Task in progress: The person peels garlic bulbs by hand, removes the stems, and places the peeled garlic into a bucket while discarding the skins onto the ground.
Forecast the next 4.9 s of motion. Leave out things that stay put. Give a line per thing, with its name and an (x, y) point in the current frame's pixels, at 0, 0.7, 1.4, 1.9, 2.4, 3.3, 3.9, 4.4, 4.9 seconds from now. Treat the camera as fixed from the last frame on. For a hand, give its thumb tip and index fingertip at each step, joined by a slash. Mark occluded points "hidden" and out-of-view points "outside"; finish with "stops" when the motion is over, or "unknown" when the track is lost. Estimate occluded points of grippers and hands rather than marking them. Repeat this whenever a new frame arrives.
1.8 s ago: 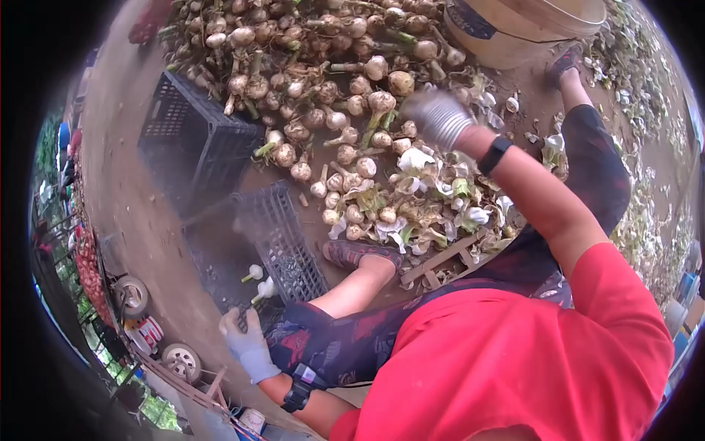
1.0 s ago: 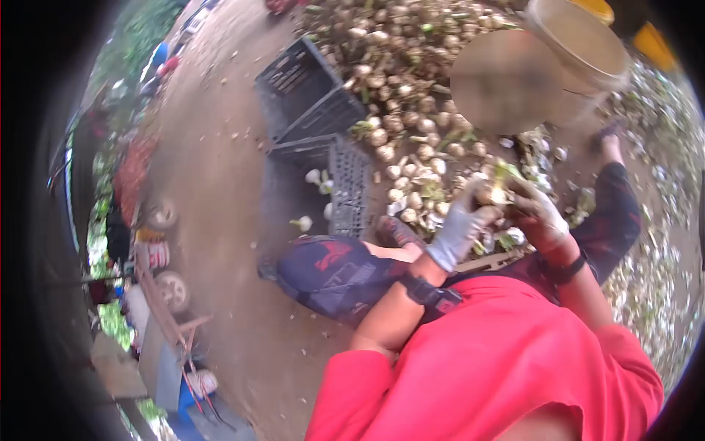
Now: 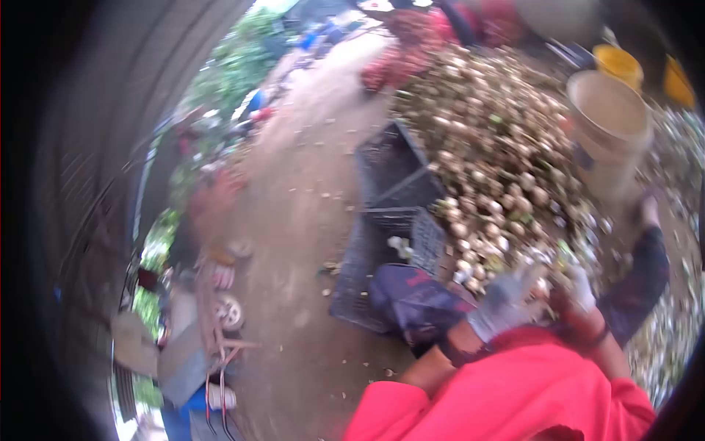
garlic bulb with stem: (543, 287) (559, 273) (542, 294) (487, 259) (519, 276) (391, 238) (391, 238) (395, 237) (355, 240)
left hand: (539, 298)/(543, 268) (561, 296)/(568, 271) (564, 283)/(563, 289) (491, 244)/(502, 241) (542, 265)/(548, 259) (346, 225)/(349, 227) (385, 232)/(377, 232) (404, 237)/(396, 234) (362, 232)/(364, 235)
right hand: (549, 270)/(544, 278) (577, 304)/(568, 293) (561, 313)/(558, 309) (606, 324)/(600, 331) (550, 276)/(544, 240) (511, 251)/(499, 247) (489, 267)/(484, 263) (498, 268)/(494, 264) (487, 255)/(482, 251)

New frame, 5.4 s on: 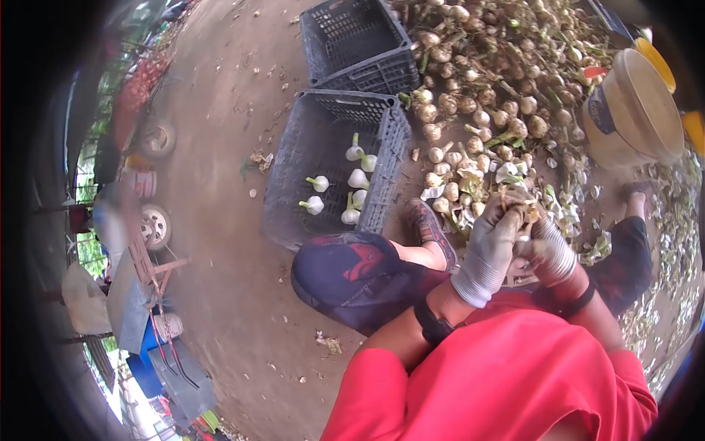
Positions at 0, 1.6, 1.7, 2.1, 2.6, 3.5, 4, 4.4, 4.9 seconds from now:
garlic bulb with stem: (522, 212) (539, 235) (543, 238) (527, 227) hidden hidden hidden hidden hidden
handful of peeled garlic bulbs: (356, 198) (362, 196) (365, 193) (358, 183) outside hidden hidden hidden hidden
garlic bulb with stem: hidden hidden hidden hidden hidden (503, 189) (575, 250) (588, 327) (592, 330)
left hand: (516, 208)/(523, 209) (377, 175)/(376, 170) (377, 178)/(374, 172) (374, 169)/(384, 175) (579, 28)/(561, 8) (513, 193)/(507, 189) (563, 261)/(584, 231) (578, 323)/(610, 325) (581, 336)/(613, 320)
right hand: (511, 248)/(514, 189) (543, 225)/(538, 207) (547, 227)/(545, 208) (532, 209)/(522, 201) unknown

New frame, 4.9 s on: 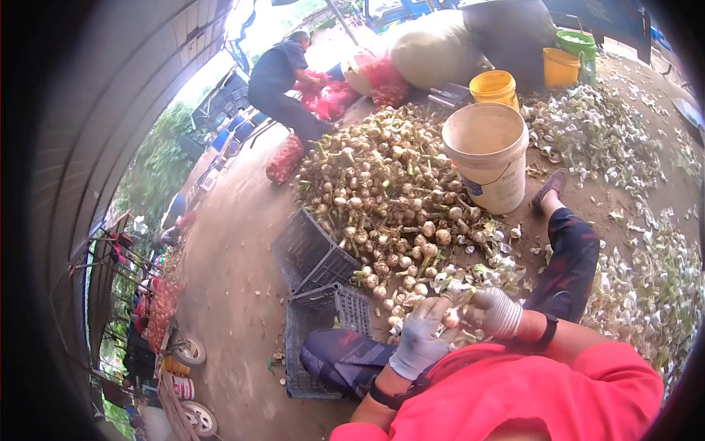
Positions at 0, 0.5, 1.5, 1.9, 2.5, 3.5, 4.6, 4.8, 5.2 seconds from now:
garlic bulb with stem: (451, 316) (454, 296) (418, 287) (456, 193) hidden hidden hidden hidden hidden
garlic bulb with stem: hidden hidden hidden hidden hidden (430, 281) (441, 315) (432, 311) (437, 316)
left hand: (453, 326)/(451, 299) (420, 296)/(424, 284) (398, 286)/(407, 286) (409, 278)/(411, 272) (441, 306)/(446, 298) (438, 290)/(430, 272) (447, 325)/(441, 303) (437, 319)/(432, 298) (448, 323)/(439, 302)
right hand: (461, 309)/(457, 311) (463, 301)/(452, 293) (520, 280)/(509, 260) (458, 209)/(453, 190) (531, 301)/(522, 302) (437, 267)/(436, 279) (447, 309)/(444, 315) (446, 312)/(440, 315) (444, 305)/(446, 314)

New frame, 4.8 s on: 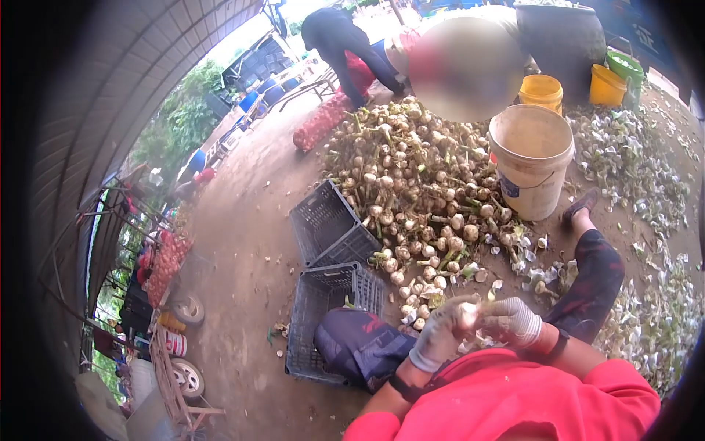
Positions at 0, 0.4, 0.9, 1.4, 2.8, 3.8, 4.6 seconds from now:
garlic bulb with stem: (468, 314) (472, 319) (463, 305) (469, 307) (440, 293) hidden hidden
garlic bulb with stem: hidden hidden hidden hidden hidden (443, 287) (455, 304)
left hand: (473, 323)/(471, 301) (481, 329)/(479, 306) (452, 298)/(465, 302) (467, 307)/(460, 300) (423, 290)/(429, 290) (447, 286)/(452, 287) (459, 314)/(452, 295)
right hand: (483, 318)/(475, 320) (481, 309)/(480, 319) (471, 317)/(469, 321) (473, 327)/(471, 329) (490, 292)/(475, 267) (524, 278)/(532, 270) (480, 283)/(474, 289)

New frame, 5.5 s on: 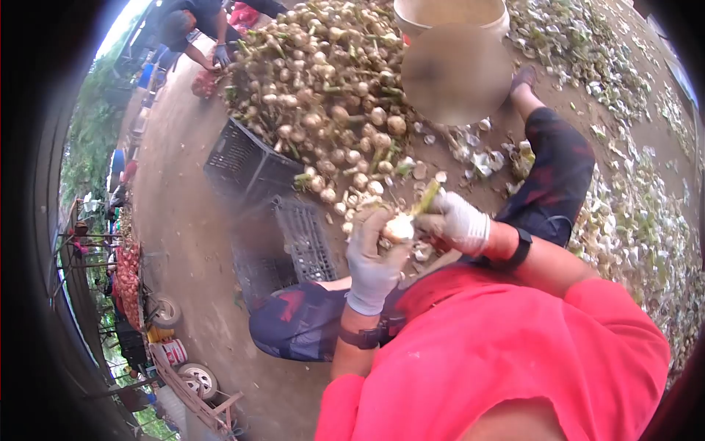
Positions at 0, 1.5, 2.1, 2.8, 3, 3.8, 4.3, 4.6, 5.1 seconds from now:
garlic bulb with stem: (400, 228) (360, 226) (421, 140) hidden hidden hidden hidden hidden hidden
garlic bulb with stem: hidden hidden hidden (384, 213) (391, 208) (407, 253) (408, 251) (419, 263) (406, 244)
left hand: (397, 236)/(401, 214) (375, 218)/(387, 216) (321, 224)/(330, 231) (396, 216)/(385, 215) (401, 208)/(399, 208) (420, 262)/(400, 230) (420, 258)/(403, 233) (424, 270)/(420, 243) (390, 249)/(406, 222)
right hand: (414, 222)/(417, 236) (417, 238)/(391, 198) (430, 151)/(413, 139) (413, 180)/(413, 178) (405, 185)/(413, 196) (442, 230)/(434, 234) (412, 234)/(410, 243) (427, 247)/(429, 254) (432, 239)/(428, 249)

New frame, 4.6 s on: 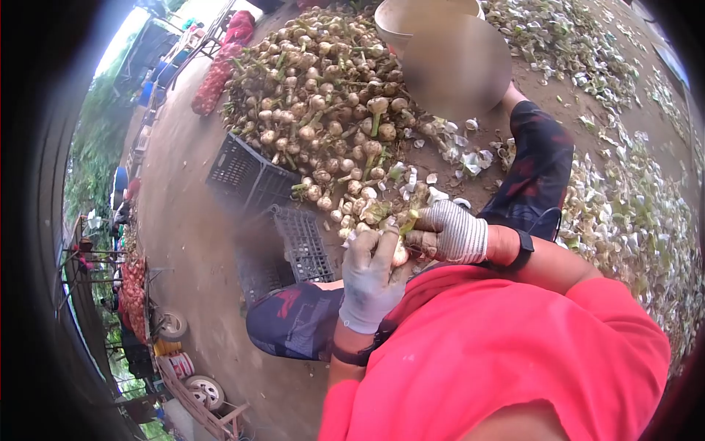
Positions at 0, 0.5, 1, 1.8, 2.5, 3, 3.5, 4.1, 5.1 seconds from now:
large cream plastic bucket: (430, 31) (430, 31) (430, 31) (430, 31) (430, 31) (430, 31) (430, 31) (466, 21) (606, 124)
garlic bulb with stem: (398, 251) (385, 234) (388, 228) (373, 230) (371, 227) (360, 194) hidden hidden hidden
left hand: (405, 259)/(395, 230) (369, 239)/(384, 214) (401, 238)/(390, 214) (375, 221)/(380, 218) (348, 221)/(367, 213) (356, 198)/(361, 194) (341, 184)/(351, 186) (360, 162)/(370, 168) (308, 244)/(309, 232)
right hand: (405, 236)/(409, 243) (409, 228)/(407, 239) (402, 227)/(404, 236) (410, 236)/(406, 234) (388, 231)/(388, 227) (390, 207)/(362, 176) (406, 62)/(368, 32) (500, 54)/(493, 52) (563, 111)/(567, 88)

